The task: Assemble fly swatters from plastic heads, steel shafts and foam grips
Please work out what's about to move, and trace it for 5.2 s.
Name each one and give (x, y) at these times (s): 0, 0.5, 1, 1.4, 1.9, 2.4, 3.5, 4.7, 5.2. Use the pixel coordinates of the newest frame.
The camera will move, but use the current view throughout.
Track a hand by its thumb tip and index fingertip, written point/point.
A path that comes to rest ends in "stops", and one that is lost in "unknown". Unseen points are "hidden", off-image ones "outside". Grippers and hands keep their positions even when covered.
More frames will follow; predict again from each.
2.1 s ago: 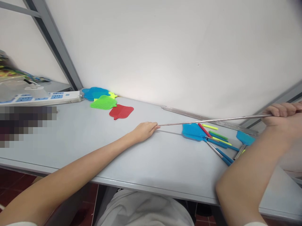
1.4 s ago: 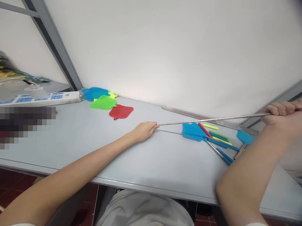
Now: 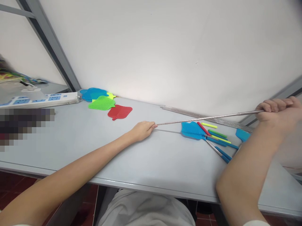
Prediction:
telescopic steel shaft: (219, 117) (222, 117) (226, 120) (220, 114) (199, 106) (191, 108) (187, 112) (197, 113) (197, 114)
left hand: (157, 125)/(151, 132) (158, 127)/(152, 133) (166, 136)/(159, 143) (162, 134)/(155, 142) (169, 135)/(161, 144) (166, 133)/(158, 143) (168, 134)/(161, 144) (171, 139)/(168, 152) (171, 139)/(168, 151)
right hand: (286, 103)/(288, 106) (295, 102)/(296, 107) outside outside/(297, 92) (238, 57)/(229, 82) (220, 69)/(215, 87) (210, 74)/(208, 91) (224, 79)/(227, 92) (224, 81)/(227, 92)

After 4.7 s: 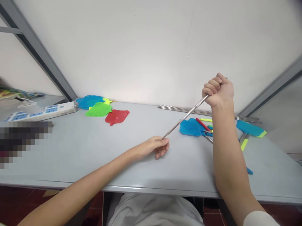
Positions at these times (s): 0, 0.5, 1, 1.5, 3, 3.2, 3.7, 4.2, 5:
telescopic steel shaft: (193, 110) (193, 110) (192, 110) (191, 111) (188, 114) stops
right hand: (217, 72)/(222, 85) (217, 74)/(222, 85) (216, 76)/(220, 86) (213, 80)/(217, 87) (207, 81)/(211, 88) (206, 81)/(211, 89) (205, 81)/(211, 89) (205, 82)/(211, 89) (207, 81)/(213, 89)

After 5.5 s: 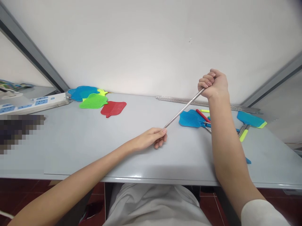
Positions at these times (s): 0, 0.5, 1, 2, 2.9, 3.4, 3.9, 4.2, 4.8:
telescopic steel shaft: (188, 105) (188, 105) (188, 105) (185, 107) (184, 108) (184, 108) (184, 108) (183, 109) (169, 126)
right hand: (210, 70)/(215, 78) (210, 71)/(215, 78) (208, 71)/(214, 78) (204, 74)/(209, 80) (202, 76)/(207, 82) (202, 76)/(207, 82) unknown

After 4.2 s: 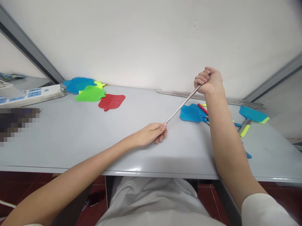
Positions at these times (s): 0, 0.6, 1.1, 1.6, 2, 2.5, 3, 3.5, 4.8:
telescopic steel shaft: (185, 102) (169, 120) (175, 111) (181, 104) (181, 104) (180, 105) (180, 106) (178, 108) (178, 108)
right hand: (204, 68)/(210, 74) (185, 78)/(190, 83) (195, 75)/(201, 81) (199, 72)/(206, 79) (199, 73)/(206, 79) (197, 74)/(204, 80) (197, 75)/(203, 80) (195, 77)/(200, 82) (195, 77)/(201, 83)

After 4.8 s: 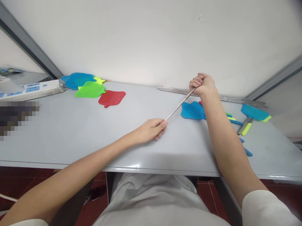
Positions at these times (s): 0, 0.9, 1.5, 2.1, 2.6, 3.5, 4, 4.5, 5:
telescopic steel shaft: (179, 105) (172, 113) (179, 106) (182, 100) (186, 95) (186, 96) (187, 96) (192, 95) (194, 95)
left hand: (168, 122)/(163, 132) (169, 125)/(161, 134) (168, 122)/(161, 133) (165, 120)/(158, 132) (164, 119)/(157, 130) (164, 119)/(158, 130) (165, 119)/(158, 130) (166, 118)/(164, 130) (166, 120)/(161, 131)
right hand: (198, 74)/(203, 80) (190, 78)/(195, 83) (197, 75)/(203, 81) (202, 67)/(206, 75) (208, 61)/(210, 72) (206, 63)/(210, 74) (206, 66)/(212, 74) (215, 64)/(222, 72) (218, 63)/(224, 70)

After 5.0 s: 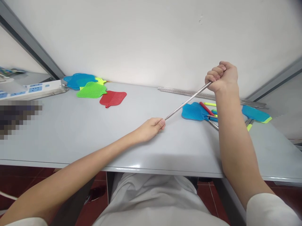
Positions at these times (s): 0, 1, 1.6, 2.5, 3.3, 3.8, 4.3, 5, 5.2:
telescopic steel shaft: (194, 95) (193, 96) (182, 104) (185, 102) (184, 103) (184, 102) (175, 111) (170, 114) (169, 114)
right hand: (218, 64)/(224, 72) (217, 64)/(223, 72) (203, 73)/(208, 80) (206, 72)/(212, 78) (205, 71)/(211, 79) (205, 72)/(210, 79) (196, 77)/(201, 84) (191, 81)/(196, 87) (192, 80)/(195, 87)

